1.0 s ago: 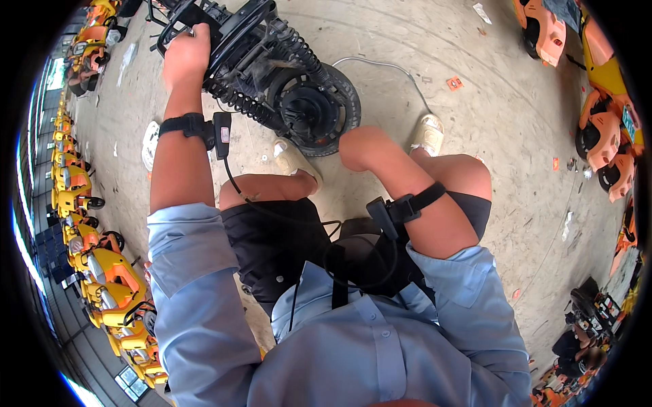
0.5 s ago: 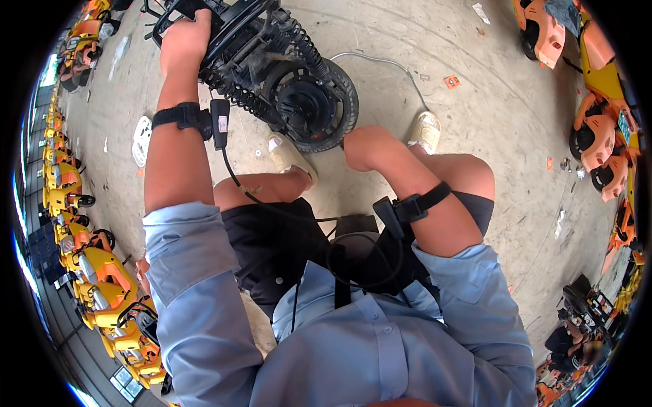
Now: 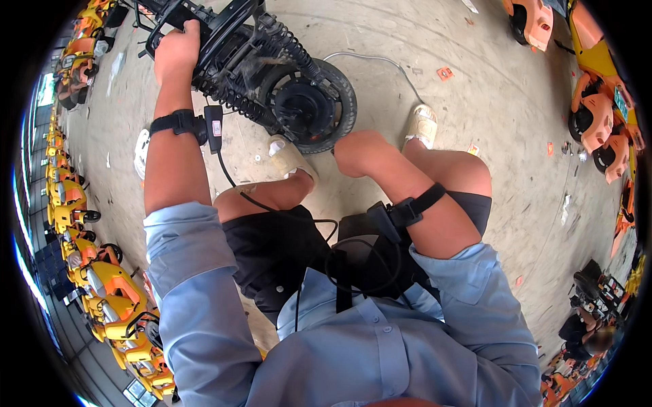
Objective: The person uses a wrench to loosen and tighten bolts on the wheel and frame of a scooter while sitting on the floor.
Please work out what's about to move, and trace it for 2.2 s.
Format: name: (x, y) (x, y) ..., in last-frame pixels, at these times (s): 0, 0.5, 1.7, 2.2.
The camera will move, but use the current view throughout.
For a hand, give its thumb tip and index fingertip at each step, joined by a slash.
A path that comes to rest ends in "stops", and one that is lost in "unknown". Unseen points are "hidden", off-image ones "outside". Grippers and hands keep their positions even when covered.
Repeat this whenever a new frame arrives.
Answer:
left hand: (190, 22)/(183, 34) (192, 26)/(185, 38) (191, 31)/(185, 41) (185, 50)/(183, 65)

